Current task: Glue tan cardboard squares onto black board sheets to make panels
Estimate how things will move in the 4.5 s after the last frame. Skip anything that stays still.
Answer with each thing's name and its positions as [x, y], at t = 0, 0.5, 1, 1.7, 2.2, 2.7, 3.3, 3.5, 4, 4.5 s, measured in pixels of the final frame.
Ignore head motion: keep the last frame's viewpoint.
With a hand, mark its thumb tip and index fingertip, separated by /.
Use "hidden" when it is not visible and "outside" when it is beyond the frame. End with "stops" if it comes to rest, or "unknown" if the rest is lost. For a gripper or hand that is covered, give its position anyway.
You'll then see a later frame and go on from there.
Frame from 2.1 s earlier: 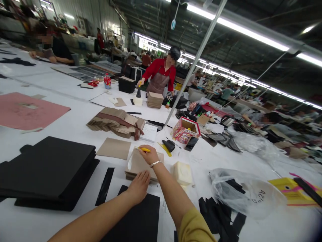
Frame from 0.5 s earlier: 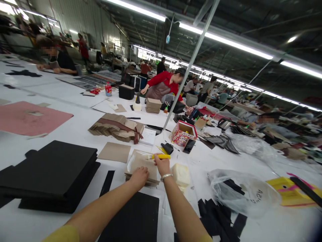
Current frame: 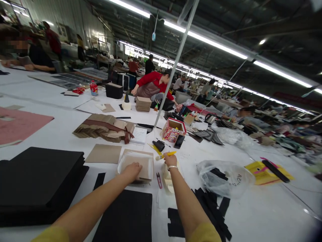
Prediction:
yellow-handled glue brush: [167, 155] [170, 183] [163, 199] [154, 220] [155, 215] [154, 213] [154, 213] [153, 212] stops
tan cardboard square: [136, 164] [133, 157] [133, 196] [124, 219] [126, 217] stops
left hand: [138, 176]/[140, 170] [127, 167]/[126, 165] [102, 201]/[105, 195] [101, 216]/[99, 221] [103, 212]/[103, 216] stops
right hand: [164, 153]/[163, 156] [168, 178]/[168, 177] unknown

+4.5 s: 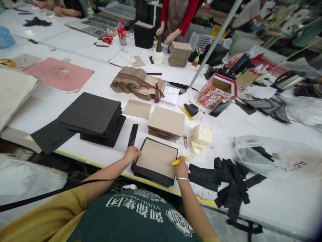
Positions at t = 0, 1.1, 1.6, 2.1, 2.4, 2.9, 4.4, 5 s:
yellow-handled glue brush: [178, 161] [171, 148] [190, 166] [210, 184] [197, 181] [197, 183] [187, 160] [180, 154]
black fabric strip: hidden hidden hidden [204, 174] [202, 174] [201, 176] [162, 154] [161, 146]
left hand: [141, 152]/[140, 154] [151, 163]/[155, 159] [151, 164]/[155, 160] [152, 165]/[156, 161] [153, 165]/[156, 161] [152, 165]/[156, 161] [155, 154]/[152, 154] [149, 141]/[146, 144]
right hand: [176, 160]/[178, 159] [169, 145]/[166, 145] unknown

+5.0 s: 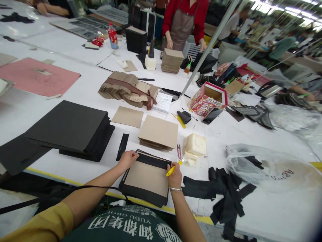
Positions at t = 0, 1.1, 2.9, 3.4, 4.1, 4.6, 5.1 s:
yellow-handled glue brush: [173, 169] [172, 169] [163, 180] [172, 187] [174, 133] [161, 112] [193, 124]
black fabric strip: [152, 161] [153, 160] [145, 165] hidden hidden hidden hidden
black board sheet: [68, 125] [68, 125] [55, 120] [146, 176] stops
left hand: [139, 155]/[136, 159] [140, 154]/[137, 158] [1, 130]/outside [125, 178]/[120, 183] [163, 160]/[168, 147] [167, 160]/[169, 142] [165, 158]/[169, 143]
right hand: [169, 165]/[171, 164] [170, 166]/[171, 163] [155, 180]/[158, 171] [168, 182]/[170, 181] [172, 130]/[169, 131] [156, 111]/[157, 115] [189, 123]/[187, 123]

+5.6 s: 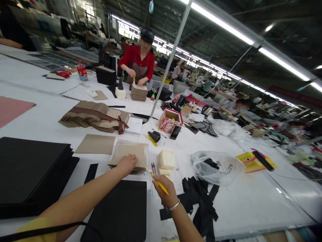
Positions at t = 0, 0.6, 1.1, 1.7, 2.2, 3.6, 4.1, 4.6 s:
yellow-handled glue brush: [159, 184] [175, 193] [155, 186] [151, 206] [147, 201] [145, 197] [140, 193] [145, 191]
tan cardboard square: [130, 154] [131, 152] [128, 164] [121, 208] [120, 203] stops
left hand: [134, 165]/[136, 162] [134, 162]/[133, 163] [120, 180]/[118, 170] [96, 210]/[94, 218] [97, 203]/[92, 212] [98, 205]/[92, 211] [110, 201]/[112, 189] [116, 220]/[123, 204]
right hand: [155, 182]/[152, 177] [172, 186]/[170, 179] [150, 181]/[152, 181] [146, 202]/[147, 201] [143, 198]/[145, 196] [142, 196]/[144, 193] [136, 193]/[138, 187] unknown

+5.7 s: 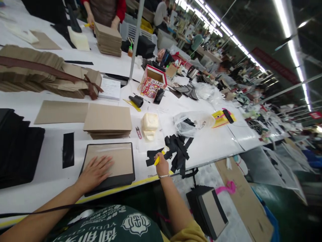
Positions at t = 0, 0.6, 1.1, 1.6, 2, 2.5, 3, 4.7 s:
yellow-handled glue brush: [159, 159] [155, 159] [140, 151] [132, 147] [132, 146] [131, 145] [126, 145] [113, 158]
black fabric strip: [154, 154] [150, 157] [116, 163] [108, 147] [111, 146] [109, 145] [110, 145] [108, 148]
black board sheet: [4, 121] [4, 121] [4, 121] [4, 121] [4, 121] [4, 121] [4, 121] [25, 161]
left hand: [108, 174]/[113, 163] [115, 172]/[117, 155] [106, 173]/[107, 174] [89, 147]/[86, 152] [90, 146]/[87, 152] [92, 146]/[88, 152] [100, 150]/[99, 143] [2, 171]/[7, 166]
right hand: [155, 157]/[155, 155] [146, 161]/[150, 157] [131, 150]/[136, 148] [127, 145]/[130, 144] [127, 144]/[129, 142] [129, 145]/[129, 142] [123, 147]/[122, 142] [100, 164]/[106, 158]

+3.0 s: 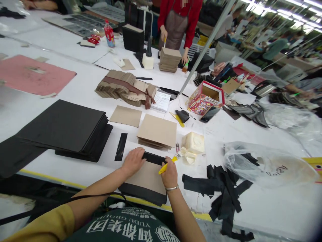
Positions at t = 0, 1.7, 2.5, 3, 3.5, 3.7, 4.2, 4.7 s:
yellow-handled glue brush: [168, 165] [160, 181] [209, 179] [203, 166] [208, 172] [211, 174] [166, 130] [155, 115]
black fabric strip: [153, 159] [158, 168] hidden hidden hidden hidden hidden hidden
black board sheet: [61, 125] [106, 156] [146, 179] stops
left hand: [145, 160]/[145, 153] [94, 160]/[95, 155] [133, 178]/[130, 168] [130, 179]/[128, 171] [129, 178]/[129, 171] [129, 170]/[131, 165] [161, 156]/[166, 144] [161, 155]/[165, 143]
right hand: [164, 165]/[164, 159] [148, 182]/[154, 178] [206, 176]/[202, 172] [199, 163]/[201, 160] unknown

